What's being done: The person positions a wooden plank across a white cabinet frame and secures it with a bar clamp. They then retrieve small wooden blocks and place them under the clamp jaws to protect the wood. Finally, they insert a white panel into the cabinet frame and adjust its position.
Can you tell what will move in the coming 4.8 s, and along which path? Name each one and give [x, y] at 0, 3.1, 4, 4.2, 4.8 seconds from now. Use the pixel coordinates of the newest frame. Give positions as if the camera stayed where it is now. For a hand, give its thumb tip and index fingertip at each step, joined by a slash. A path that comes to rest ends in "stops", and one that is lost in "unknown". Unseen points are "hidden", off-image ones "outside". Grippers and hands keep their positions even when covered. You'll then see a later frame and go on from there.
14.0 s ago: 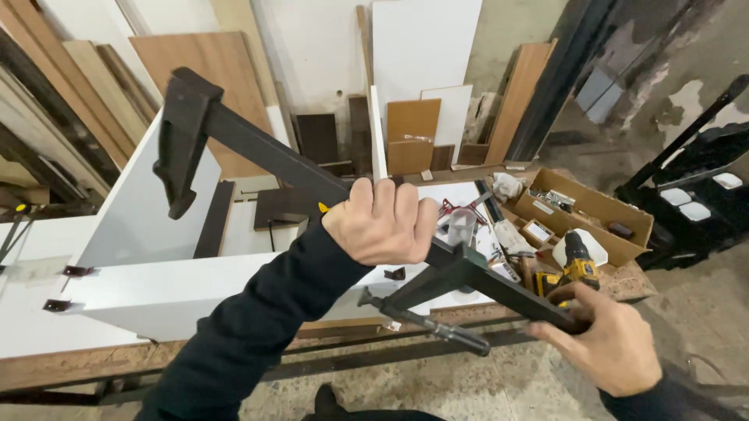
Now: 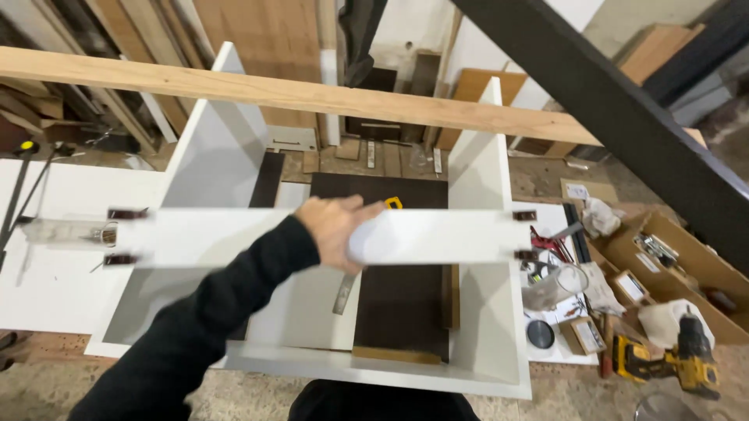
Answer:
long black bar clamp: hidden [449, 55] [413, 62] [412, 65] [429, 37]
narrow white panel with corner brackets: [322, 236] [365, 139] stops
left hand: [358, 269]/[377, 202] [390, 145]/[387, 143] [394, 148]/[389, 146] stops

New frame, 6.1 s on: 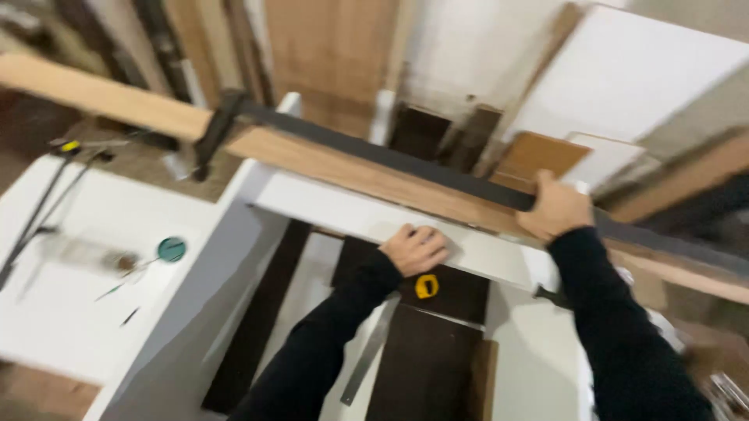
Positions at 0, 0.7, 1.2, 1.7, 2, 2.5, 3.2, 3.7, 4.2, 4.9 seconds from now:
long black bar clamp: [462, 182] [464, 186] [468, 187] [471, 195] [475, 197] [477, 195] [472, 192] [466, 188] [468, 189] [461, 183]
narrow white panel with corner brackets: [398, 228] [414, 230] [411, 228] [409, 230] [415, 232] [402, 238] [405, 233] [412, 230] [414, 235] [381, 283]
left hand: [438, 254]/[437, 248] [440, 250]/[439, 248] [439, 247]/[436, 247] [438, 249]/[436, 248] [438, 250]/[438, 248] [431, 257]/[438, 249] [436, 253]/[436, 249] [437, 246]/[435, 247] [434, 251]/[434, 251] [400, 297]/[403, 296]
right hand: [523, 209]/[543, 188] [516, 214]/[543, 188] [514, 214]/[538, 191] [515, 224]/[542, 210] [517, 222]/[539, 210] [545, 233]/[558, 199] [576, 241]/[594, 219] [582, 239]/[598, 215] [585, 239]/[592, 212] [599, 247]/[620, 214]

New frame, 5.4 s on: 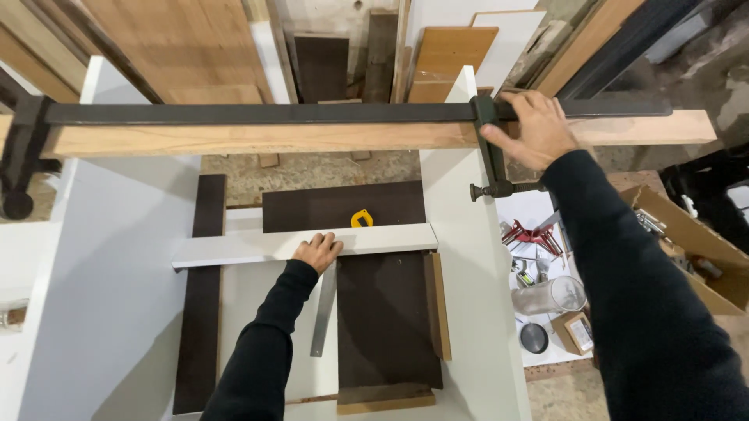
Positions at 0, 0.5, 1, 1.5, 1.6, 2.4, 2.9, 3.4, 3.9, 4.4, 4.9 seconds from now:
long black bar clamp: [351, 112] [383, 115] [376, 115] [362, 115] [359, 116] [364, 118] [361, 117] [354, 117] [350, 119] [352, 104] [351, 95]
long light wooden plank: [298, 138] [298, 138] [298, 138] [298, 138] [298, 138] [298, 138] [298, 138] [305, 138] [303, 141] [305, 127] [302, 120]
left hand: [329, 245]/[333, 241] [389, 162]/[383, 97] [392, 151]/[372, 106] [400, 127]/[385, 110] [400, 127]/[386, 110] [322, 131]/[317, 108] [333, 159]/[311, 98] [304, 168]/[279, 98] [256, 149]/[255, 116] [251, 128]/[255, 101] [258, 129]/[255, 90]
right hand: [486, 131]/[504, 96] [474, 140]/[482, 93] [473, 140]/[497, 106] [487, 133]/[517, 130] [501, 135]/[533, 132] [507, 140]/[538, 128] [509, 139]/[539, 128] [513, 136]/[549, 128] [519, 147]/[548, 106] [514, 130]/[540, 87] [513, 120]/[539, 78]

